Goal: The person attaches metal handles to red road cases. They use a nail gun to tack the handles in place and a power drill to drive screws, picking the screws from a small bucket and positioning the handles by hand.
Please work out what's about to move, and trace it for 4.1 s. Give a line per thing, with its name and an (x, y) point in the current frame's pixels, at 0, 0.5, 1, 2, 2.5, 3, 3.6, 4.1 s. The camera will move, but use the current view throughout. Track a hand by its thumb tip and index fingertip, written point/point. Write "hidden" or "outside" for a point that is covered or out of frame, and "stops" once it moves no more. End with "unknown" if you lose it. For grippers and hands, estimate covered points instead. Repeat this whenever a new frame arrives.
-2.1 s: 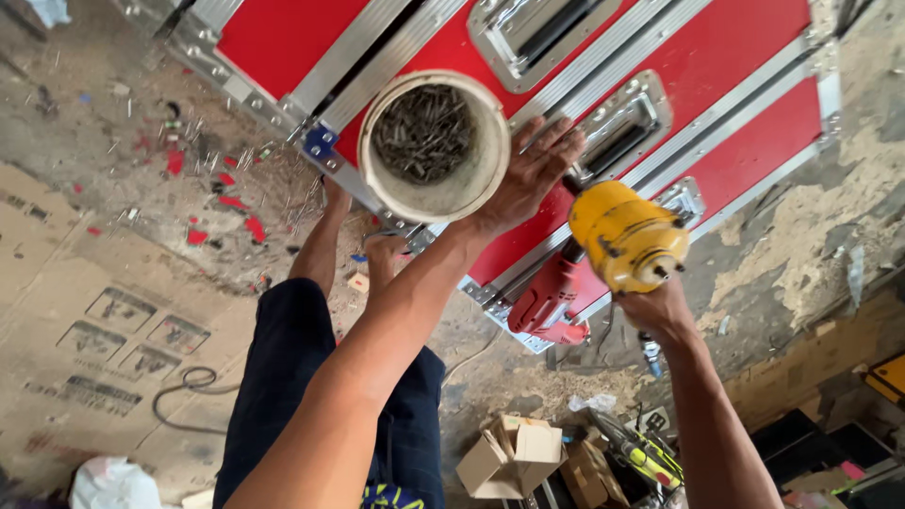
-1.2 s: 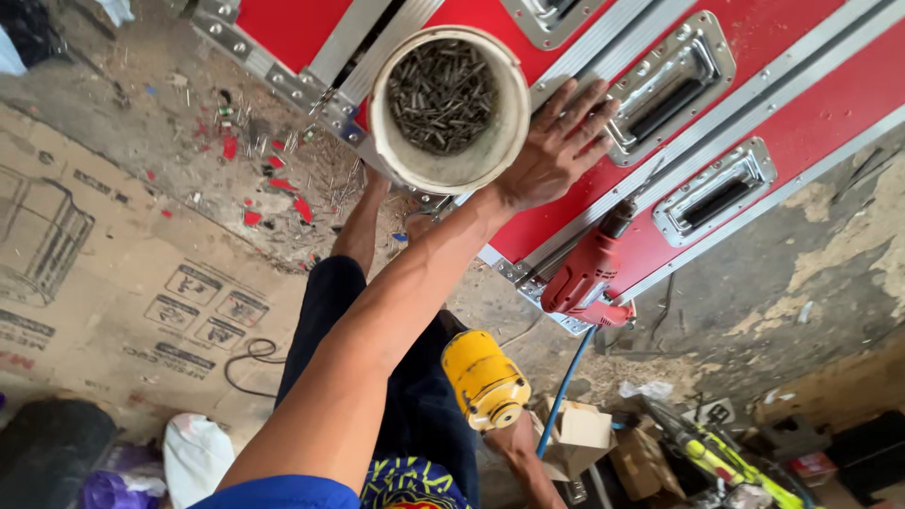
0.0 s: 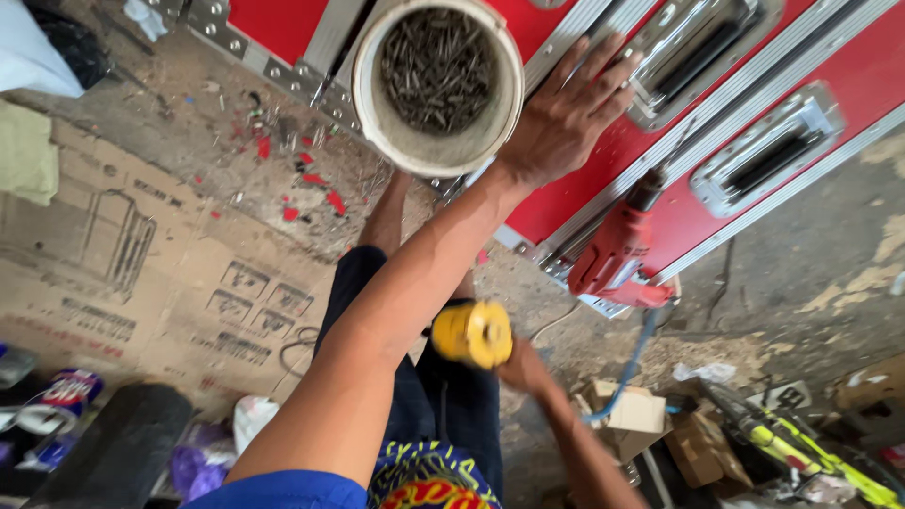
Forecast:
yellow pneumatic rivet gun: (471, 334) (434, 363) (462, 367) outside stops
red power drill: (617, 250) (617, 250) (617, 250) (617, 250) (612, 243) (606, 248) outside outside
left hand: (602, 104)/(641, 76) (586, 125)/(614, 93) unknown
right hand: (484, 360)/(479, 343) (459, 395)/(457, 419) (489, 421)/(464, 437) (787, 92)/(867, 55) (560, 266)/(648, 235) (562, 281)/(598, 243) (756, 92)/outside outside

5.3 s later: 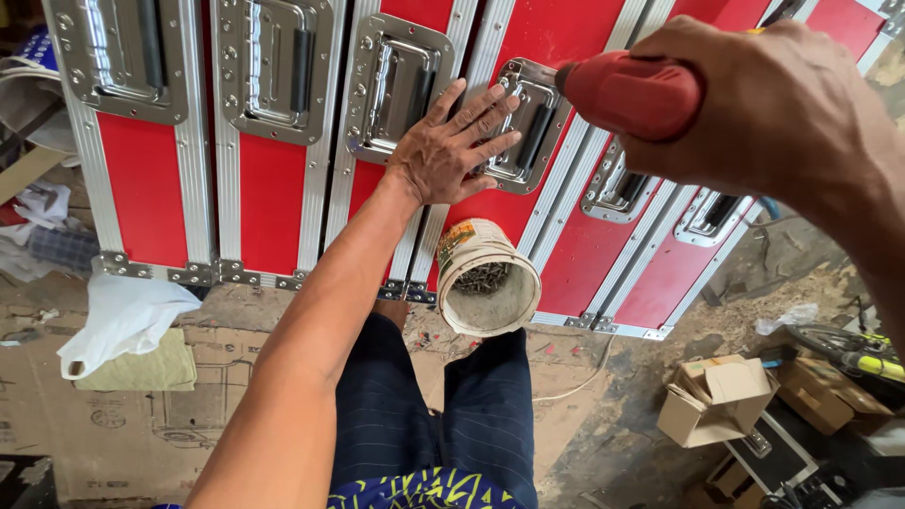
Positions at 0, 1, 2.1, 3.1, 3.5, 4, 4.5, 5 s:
red power drill: (632, 93) (563, 275) (517, 239) (521, 188) (373, 39) (376, 12) outside (269, 4)
left hand: (493, 189)/(517, 138) (489, 148)/(517, 112) (492, 146)/(519, 111) (382, 137)/(393, 80) (390, 157)/(399, 92) stops
right hand: (632, 150)/(646, 72) (595, 323)/(590, 227) (565, 277)/(548, 222) (576, 174)/(574, 74) (507, 97)/outside (510, 89)/outside (448, 90)/outside (430, 99)/outside

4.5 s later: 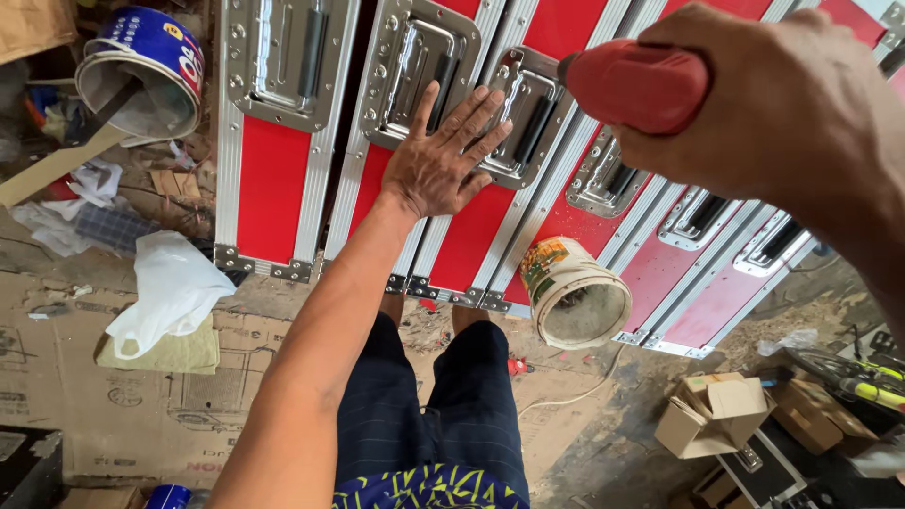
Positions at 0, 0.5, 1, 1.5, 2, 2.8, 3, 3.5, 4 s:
red power drill: (633, 86) (593, 94) (652, 250) (569, 262) (564, 253) (528, 232) (693, 274) (565, 13) (522, 18)
left hand: (495, 174)/(513, 120) (500, 176)/(516, 117) (450, 126)/(485, 102) (465, 135)/(503, 109) (470, 138)/(504, 109) (478, 138)/(507, 103) (481, 138)/(505, 99) (430, 141)/(423, 88) (434, 150)/(432, 93)
right hand: (630, 142)/(650, 54) (593, 143)/(600, 53) (659, 304)/(653, 208) (576, 314)/(578, 223) (572, 307)/(572, 215) (536, 248)/(504, 198) (669, 339)/(653, 224) (563, 81)/outside (529, 81)/outside

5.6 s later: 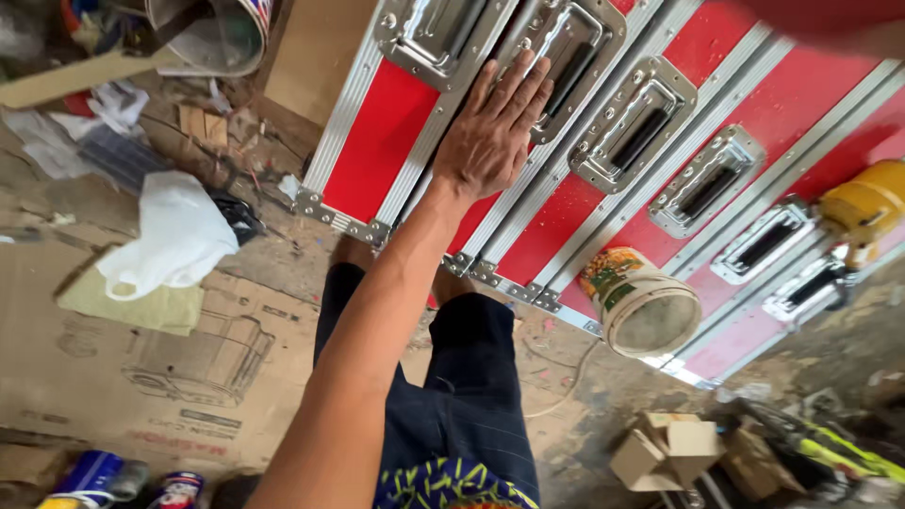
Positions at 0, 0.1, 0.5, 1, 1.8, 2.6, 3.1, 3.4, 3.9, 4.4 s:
red power drill: (820, 17) outside (676, 221) (613, 190) (580, 190) (790, 244) outside outside outside outside
left hand: (521, 127)/(547, 77) (532, 125)/(554, 70) (531, 80)/(577, 27) (542, 70)/(591, 23) (527, 79)/(574, 32) (537, 57)/(581, 6) (419, 94)/(439, 38) (422, 89)/(447, 41) (421, 91)/(451, 53) outside
right hand: (678, 97)/outside (718, 70)/outside (682, 283)/(702, 180) (606, 250)/(633, 158) (577, 238)/(586, 149) (738, 303)/(769, 198) outside outside outside outside

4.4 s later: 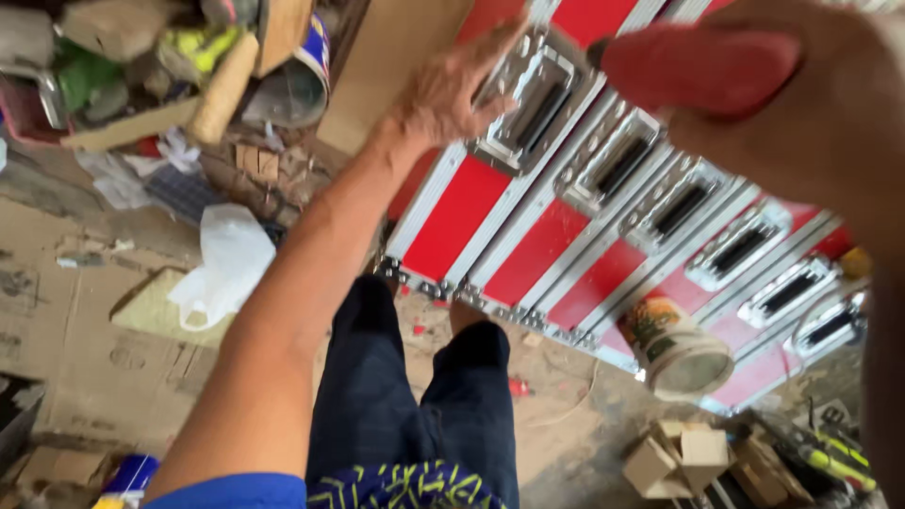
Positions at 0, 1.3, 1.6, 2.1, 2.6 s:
red power drill: (693, 69) (697, 102) (603, 230) (555, 240) (542, 234)
left hand: (521, 98)/(517, 11) (522, 99)/(497, 89) (525, 94)/(500, 77) (531, 98)/(499, 94) (528, 99)/(495, 98)
right hand: (663, 134)/(705, 52) (676, 165)/(699, 58) (612, 279)/(618, 189) (564, 293)/(570, 204) (544, 281)/(547, 197)

